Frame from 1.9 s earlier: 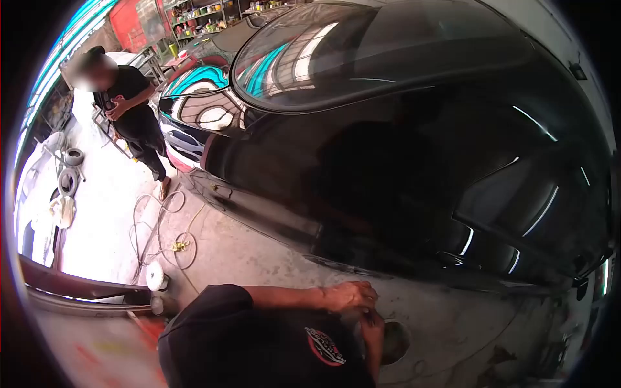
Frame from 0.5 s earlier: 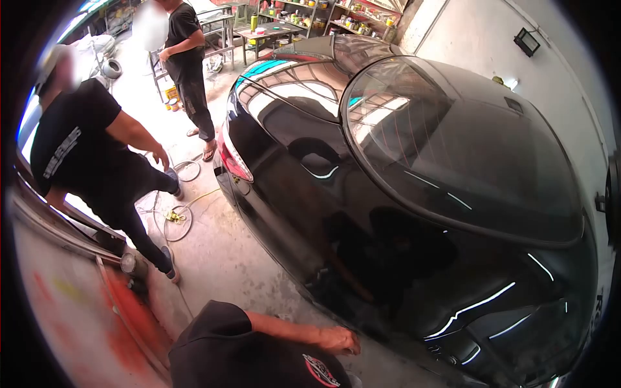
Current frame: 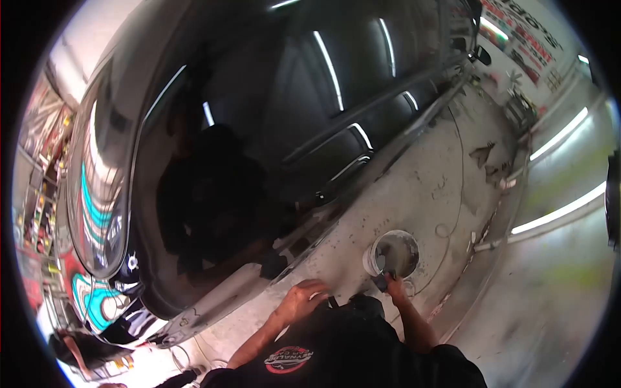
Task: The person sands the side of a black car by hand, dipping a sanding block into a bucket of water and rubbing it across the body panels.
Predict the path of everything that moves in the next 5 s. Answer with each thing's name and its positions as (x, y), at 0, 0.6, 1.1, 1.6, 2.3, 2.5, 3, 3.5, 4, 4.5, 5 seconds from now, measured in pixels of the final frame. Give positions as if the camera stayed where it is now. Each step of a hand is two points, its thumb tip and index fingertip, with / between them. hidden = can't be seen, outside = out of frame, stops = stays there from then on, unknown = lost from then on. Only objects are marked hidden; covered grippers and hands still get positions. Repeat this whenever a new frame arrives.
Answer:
sanding block wrapped in grey sandpaper: (381, 282) (401, 275) hidden hidden hidden hidden hidden (392, 199) (387, 188) (380, 176) (389, 167)
left hand: (325, 297)/(328, 288) (403, 130)/(412, 122) (395, 139)/(397, 120) (396, 148)/(400, 123) (386, 145)/(402, 121) (380, 153)/(400, 133) (389, 148)/(395, 121) (391, 153)/(399, 127) stops
right hand: (386, 274)/(386, 276) (402, 272)/(401, 274) (398, 257)/(398, 256) (377, 272)/(378, 272) (373, 274)/(377, 274) (377, 268)/(381, 269) (398, 254)/(399, 251) (392, 200)/(384, 202) (361, 185)/(368, 180) (378, 170)/(382, 169) (387, 163)/(391, 163)

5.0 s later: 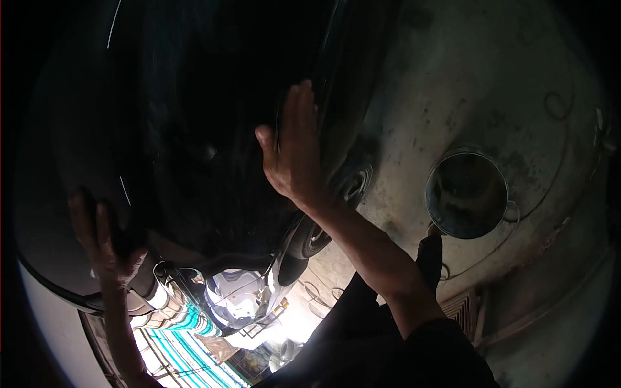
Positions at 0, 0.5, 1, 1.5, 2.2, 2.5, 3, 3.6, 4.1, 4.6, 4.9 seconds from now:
sanding block wrapped in grey sandpaper: (282, 126) (289, 162) (310, 126) (315, 72) (264, 145) (290, 19) (239, 53) (216, 208) (192, 209) (175, 167) (146, 159)
right hand: (253, 137)/(295, 95) (275, 173)/(301, 134) (290, 144)/(309, 102) (299, 88)/(320, 46) (242, 164)/(273, 115) (246, 41)/(304, 1) (205, 76)/(254, 18) (219, 237)/(197, 192) (201, 217)/(174, 176) (182, 193)/(155, 134) (149, 191)/(137, 116)

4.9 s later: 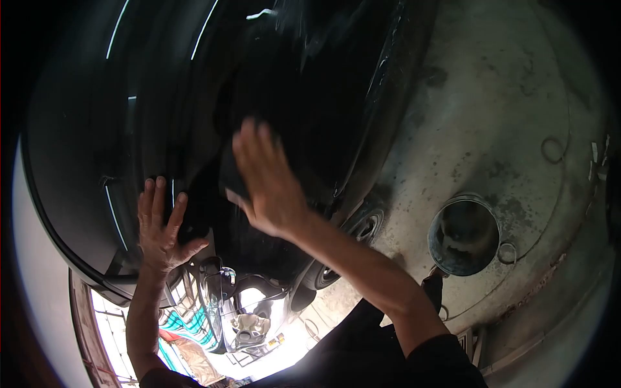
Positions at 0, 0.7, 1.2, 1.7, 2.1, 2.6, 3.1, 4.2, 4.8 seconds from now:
sanding block wrapped in grey sandpaper: (238, 170) (283, 51) (315, 34) (347, 82) (350, 97) (369, 96) (319, 170) (311, 188) (279, 261)
right hand: (229, 194)/(240, 138) (260, 58)/(292, 23) (287, 44)/(325, 16) (333, 87)/(354, 70) (341, 107)/(359, 89) (357, 92)/(367, 77) (298, 189)/(324, 157) (291, 203)/(316, 173) (273, 267)/(277, 242)

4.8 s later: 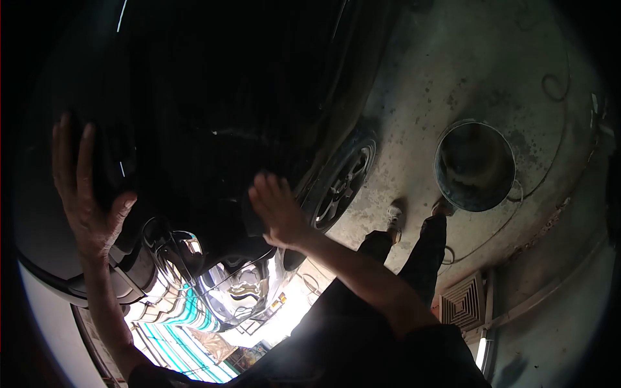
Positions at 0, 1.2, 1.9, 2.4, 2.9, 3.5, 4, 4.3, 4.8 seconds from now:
sanding block wrapped in grey sandpaper: (256, 211) (203, 195) (163, 64) outside hidden hidden hidden hidden hidden
right hand: (250, 221)/(249, 185) (205, 224)/(177, 189) (145, 100)/(167, 15) (145, 21)/outside unknown

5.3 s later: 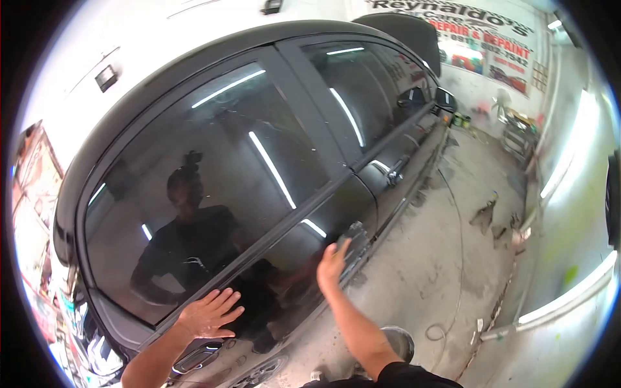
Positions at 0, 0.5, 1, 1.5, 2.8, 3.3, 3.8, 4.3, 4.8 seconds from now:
sanding block wrapped in grey sandpaper: (343, 243) (352, 235) (356, 230) hidden hidden hidden hidden (305, 285) (322, 263)
right hand: (331, 244)/(347, 238) (337, 239)/(349, 237) (355, 230)/(355, 234) (345, 235)/(339, 243) (349, 242)/(344, 250) (336, 248)/(334, 255) (327, 266)/(320, 268) (301, 280)/(320, 272) (315, 267)/(330, 256)

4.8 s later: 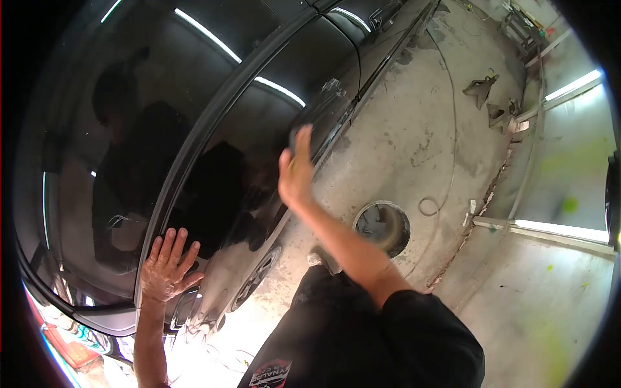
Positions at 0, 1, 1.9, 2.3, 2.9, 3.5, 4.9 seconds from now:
sanding block wrapped in grey sandpaper: (295, 142) (334, 84) (313, 113) (311, 111) (279, 157) (251, 207) (283, 186)
right hand: (286, 150)/(305, 129) (321, 95)/(335, 88) (305, 120)/(320, 104) (303, 123)/(323, 105) (269, 170)/(291, 145) (250, 213)/(258, 185) (272, 189)/(293, 163)

